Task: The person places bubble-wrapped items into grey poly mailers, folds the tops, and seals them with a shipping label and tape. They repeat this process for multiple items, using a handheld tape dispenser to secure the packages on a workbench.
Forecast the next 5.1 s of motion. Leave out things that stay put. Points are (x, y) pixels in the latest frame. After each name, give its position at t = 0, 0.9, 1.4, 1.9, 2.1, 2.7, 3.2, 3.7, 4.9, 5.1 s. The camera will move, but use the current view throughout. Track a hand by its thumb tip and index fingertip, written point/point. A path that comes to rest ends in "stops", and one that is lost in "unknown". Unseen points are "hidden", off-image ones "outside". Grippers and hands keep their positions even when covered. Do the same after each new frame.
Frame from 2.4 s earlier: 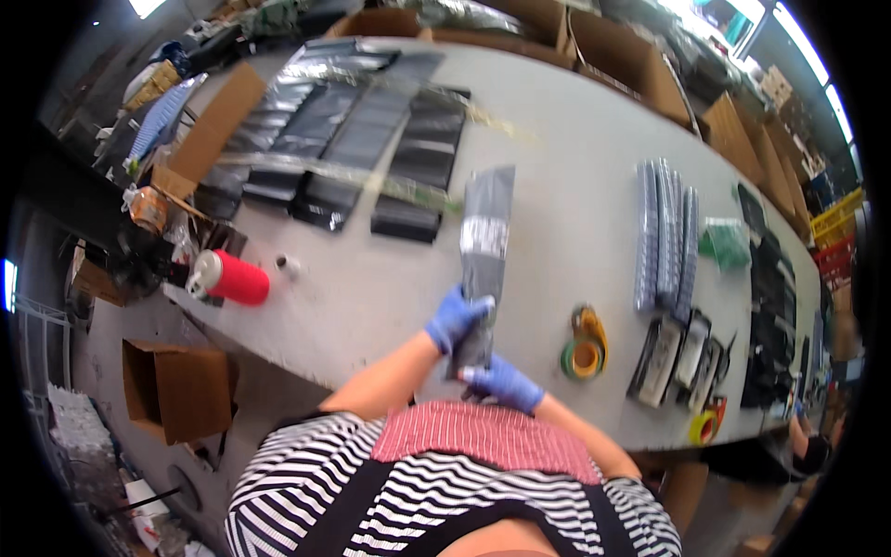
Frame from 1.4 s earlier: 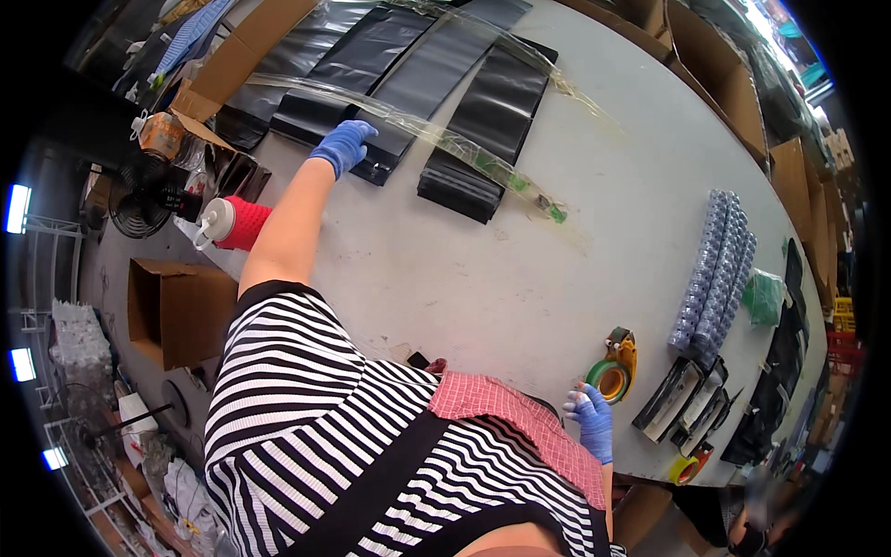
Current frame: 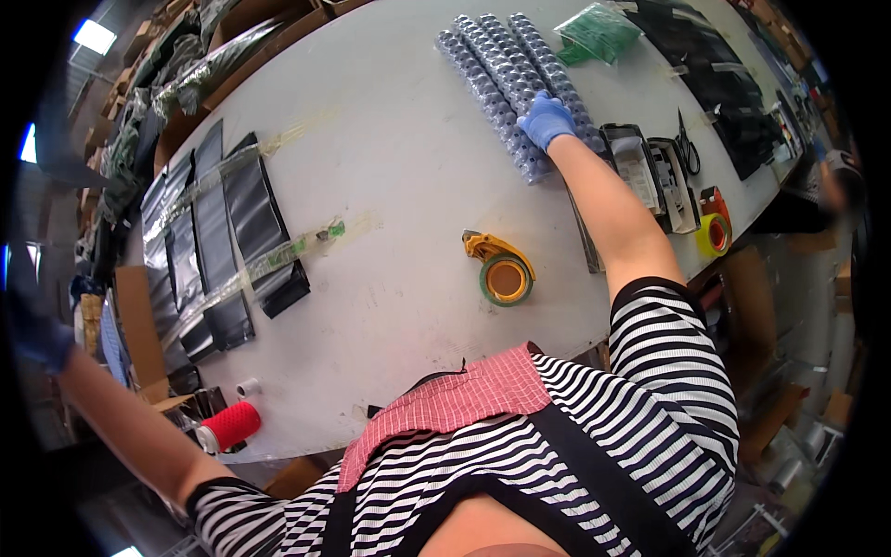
grey poly mailer: hidden (359, 209) (357, 217) (376, 187) (365, 192) (410, 244) (378, 222) (372, 224) (397, 230) (393, 230)
bubble-wrapped long item: (510, 86) (440, 307) (479, 343) (468, 339) (443, 335) hidden hidden hidden hidden hidden
small white card: hidden hidden hidden hidden hidden hidden hidden (621, 157) (451, 344) (447, 328)
right hand: (523, 118)/(541, 102) (507, 367)/(495, 309) (543, 382)/(537, 342) (505, 379)/(508, 332) (440, 324)/(456, 282) (475, 354)/(470, 354) (575, 241)/(568, 234) (624, 195)/(620, 183) (476, 338)/(472, 336) (462, 326)/(455, 320)

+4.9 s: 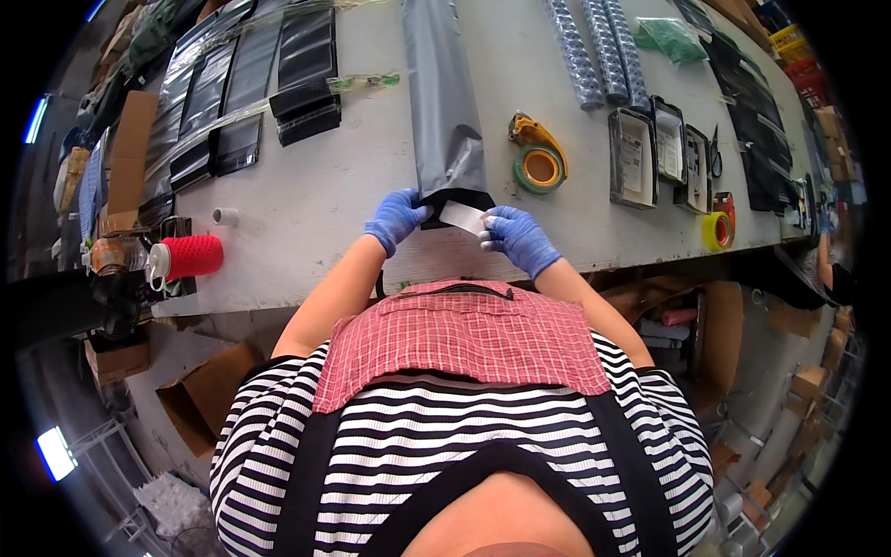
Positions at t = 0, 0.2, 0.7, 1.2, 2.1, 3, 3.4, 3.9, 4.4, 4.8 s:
grey poly mailer: (444, 100) (442, 99) (447, 103) (447, 111) (448, 120) (439, 120) (451, 114) (433, 138) stops
left hand: (429, 209)/(426, 206) (431, 211)/(429, 207) (434, 187)/(435, 196) (431, 192)/(436, 201) (424, 136)/(451, 117) (453, 165)/(452, 130) (468, 154)/(435, 111) (427, 239)/(409, 184) (415, 237)/(398, 185) (412, 238)/(392, 192)
right hand: (490, 216)/(486, 215) (478, 203)/(472, 197) (471, 191)/(469, 184) (441, 220)/(438, 212) (485, 177)/(477, 169) (466, 149)/(475, 153) (452, 135)/(468, 114) (538, 189)/(536, 183) (626, 184)/(622, 170) (624, 175)/(626, 172)

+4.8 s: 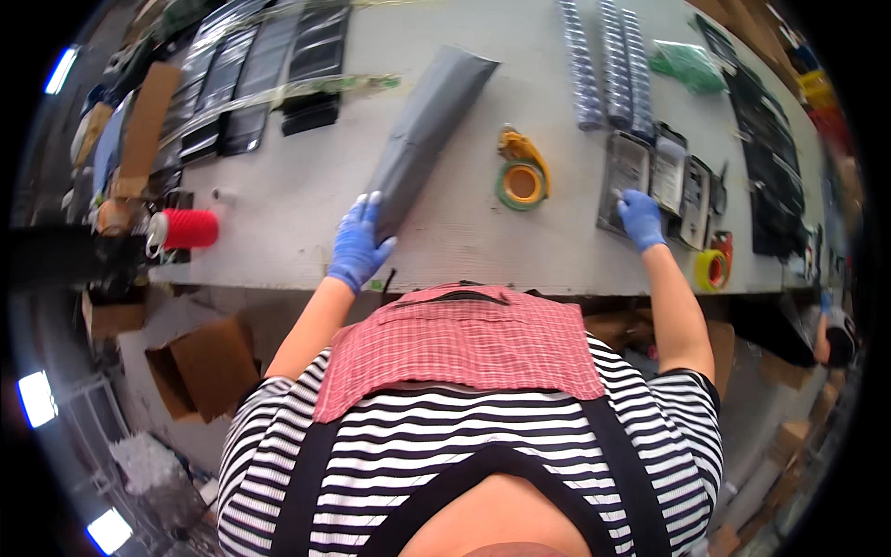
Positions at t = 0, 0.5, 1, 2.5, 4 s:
grey poly mailer: (422, 146) (396, 153) stops
white shipping label: (626, 174) (601, 146) (431, 167) (440, 178) (386, 200)
left hand: (388, 239)/(372, 193) (414, 204)/(424, 197) (394, 182)/(415, 183) (366, 178)/(373, 163) (365, 166)/(370, 166)
right hand: (615, 199)/(619, 196) (598, 177)/(599, 176) (482, 201)/(471, 202) (471, 208)/(466, 211) (583, 303)/(590, 310)

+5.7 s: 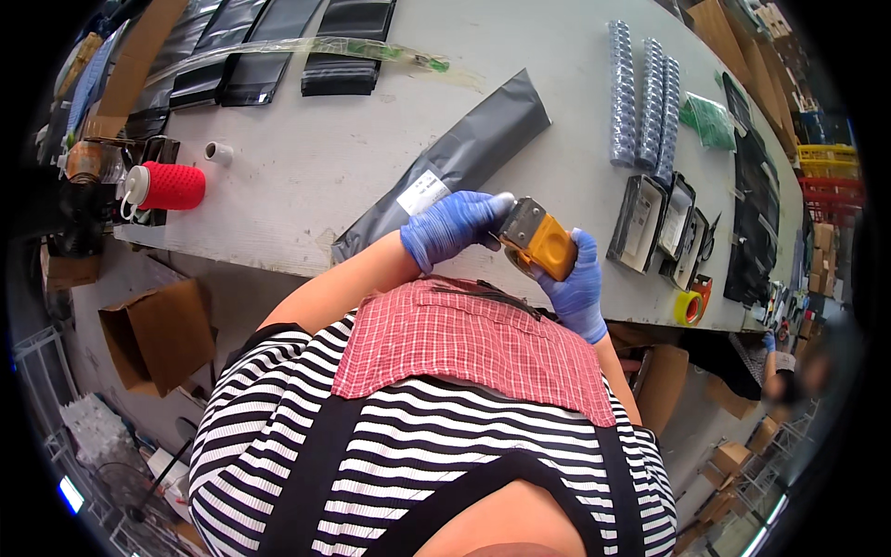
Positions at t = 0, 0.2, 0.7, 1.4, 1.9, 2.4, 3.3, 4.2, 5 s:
grey poly mailer: (448, 170) (448, 170) (448, 170) (448, 166) (455, 184) (461, 189) (462, 186) (456, 169) (437, 154)
white shipping label: (425, 196) (425, 196) (425, 196) (423, 204) (435, 211) (438, 220) (436, 220) (416, 202) hidden
orange tape dispenser with green tape: (536, 240) (546, 238) (540, 225) (557, 236) (553, 235) (546, 222) (515, 186) (539, 204) (504, 137)
left hand: (512, 193)/(516, 223) (526, 202)/(520, 220) (511, 191)/(496, 209) (498, 198)/(498, 172) (471, 122)/(469, 122) (484, 139)/(482, 150) (485, 136)/(486, 146) (475, 123)/(460, 128) (464, 177)/(458, 130)
right hand: (534, 266)/(566, 235) (542, 264)/(574, 224) (540, 263)/(568, 220) (556, 257)/(580, 226) (551, 258)/(578, 228) (545, 248)/(571, 217) (519, 214)/(543, 177) (538, 234)/(568, 209) (497, 162)/(525, 132)

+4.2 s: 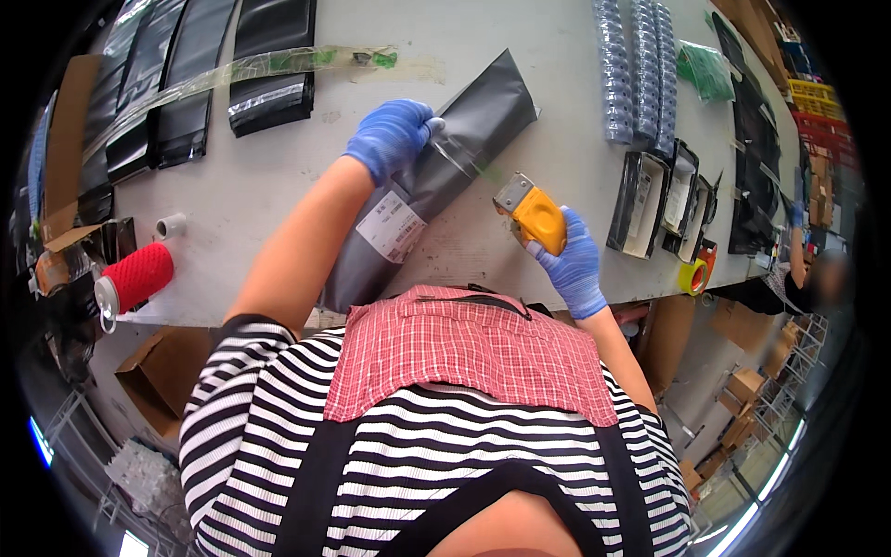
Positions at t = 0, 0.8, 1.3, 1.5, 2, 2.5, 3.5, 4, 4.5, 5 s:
grey poly mailer: (429, 181) (404, 161) (401, 144) (398, 115) (374, 116) (371, 86) (341, 45) hidden hidden hidden
white shipping label: (391, 227) hidden hidden hidden hidden hidden (358, 63) hidden hidden hidden
orange tape dispenser with green tape: (530, 213) (475, 144) (519, 212) (516, 192) (476, 143) (555, 133) (564, 162) stops
grey poly mailer: hidden hidden hidden hidden hidden hidden (149, 59) (149, 59) (178, 51) (172, 56)
left hand: (442, 124)/(425, 130) (439, 182)/(423, 129) (432, 157)/(418, 107) (405, 130)/(394, 89) (410, 113)/(421, 68) (434, 80)/(414, 40) outside (163, 101)/(162, 92) (194, 120)/(195, 118) (146, 119)/(148, 120)
right hand: (531, 239)/(562, 205) (475, 172)/(505, 127) (522, 241)/(545, 196) (516, 226)/(538, 179) (458, 128)/(472, 122) (571, 114)/(557, 118) (432, 149)/(430, 126) (413, 97)/(404, 83) (556, 231)/(552, 221) (570, 178)/(568, 169)

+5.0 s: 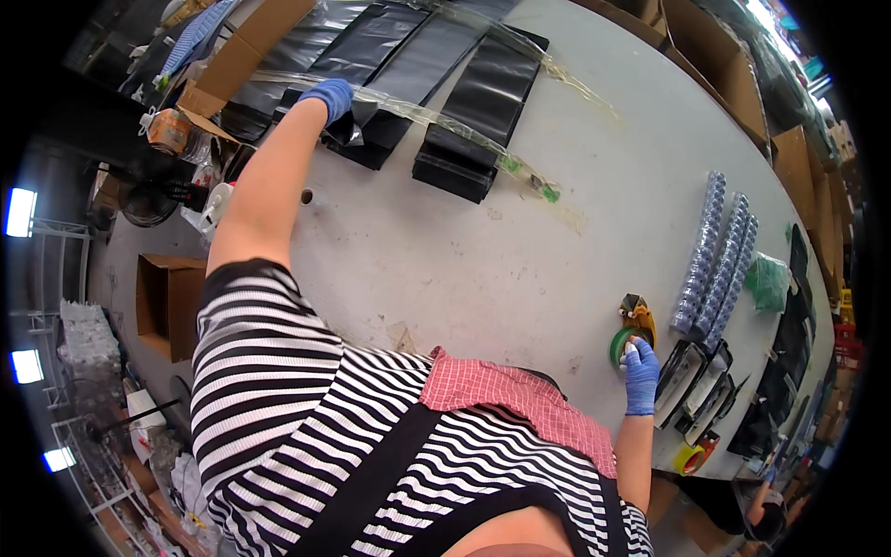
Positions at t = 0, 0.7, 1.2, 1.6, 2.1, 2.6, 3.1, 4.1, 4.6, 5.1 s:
bubble-wrapped long item: (700, 252) (700, 252) (700, 252) (700, 252) (701, 242) (588, 330) (538, 366) (545, 336) (516, 365) hidden
grey poly mailer: (411, 77) (408, 80) (362, 42) (496, 97) (636, 199) (623, 219) (593, 217) (617, 191) (594, 268) (593, 279)
left hand: (342, 99)/(341, 101) (352, 112)/(353, 122) outside unknown
right hand: (629, 346)/(630, 339) (546, 221)/(543, 192) (400, 179)/(395, 162) (575, 180)/(581, 151) (690, 251)/(689, 253) (561, 426)/(581, 393) (516, 439)/(546, 421) (568, 293)/(591, 293) (541, 375)/(542, 376) (523, 395)/(516, 392)

